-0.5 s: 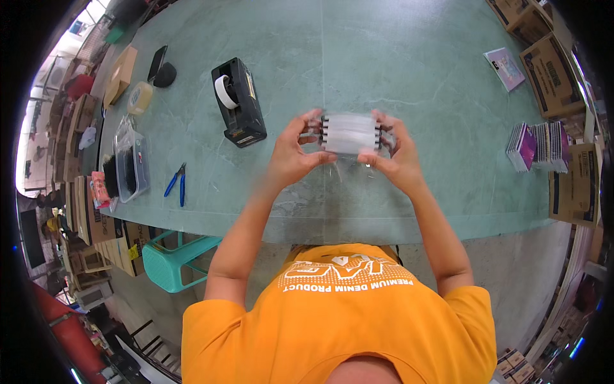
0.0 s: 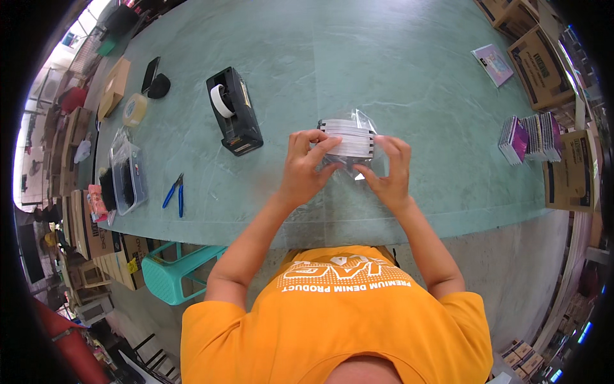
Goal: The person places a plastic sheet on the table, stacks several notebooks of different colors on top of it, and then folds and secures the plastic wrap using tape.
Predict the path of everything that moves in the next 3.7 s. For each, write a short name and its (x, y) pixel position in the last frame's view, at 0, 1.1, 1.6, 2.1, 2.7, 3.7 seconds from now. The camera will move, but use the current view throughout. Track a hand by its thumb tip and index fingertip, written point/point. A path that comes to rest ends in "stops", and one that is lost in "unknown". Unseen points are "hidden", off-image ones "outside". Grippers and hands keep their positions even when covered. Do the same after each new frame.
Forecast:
left hand: (334, 168)/(333, 138) (332, 168)/(346, 144) (344, 140)/(345, 140) (308, 144)/(324, 129) (335, 138)/(335, 137) (339, 146)/(335, 117)
right hand: (360, 165)/(379, 144) (355, 163)/(355, 146) (358, 164)/(350, 153) (353, 165)/(354, 150) (357, 164)/(347, 153) (351, 147)/(358, 131)

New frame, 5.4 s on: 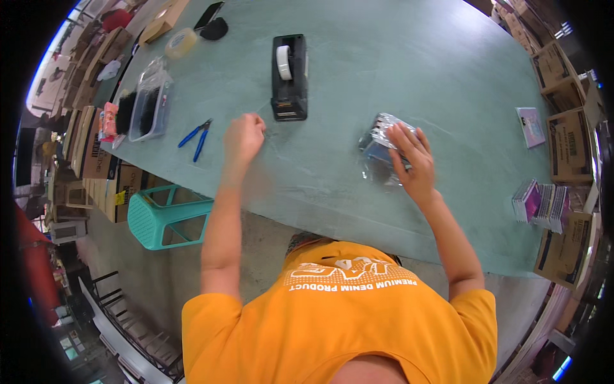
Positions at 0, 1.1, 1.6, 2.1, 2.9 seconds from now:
stack of spiral notebooks in clear plastic wrap: (387, 139) (395, 140) (390, 143) (386, 138) (400, 143)
piece of clear tape: hidden (281, 99) (402, 122) hidden hidden
left hand: (271, 118)/(268, 124) (280, 101)/(278, 113) (400, 137)/(374, 122) (378, 217)/(379, 211) (396, 107)/(399, 124)
right hand: (393, 150)/(394, 128) (406, 120)/(391, 120) (402, 120)/(385, 122) (367, 144)/(373, 99) (429, 134)/(413, 128)

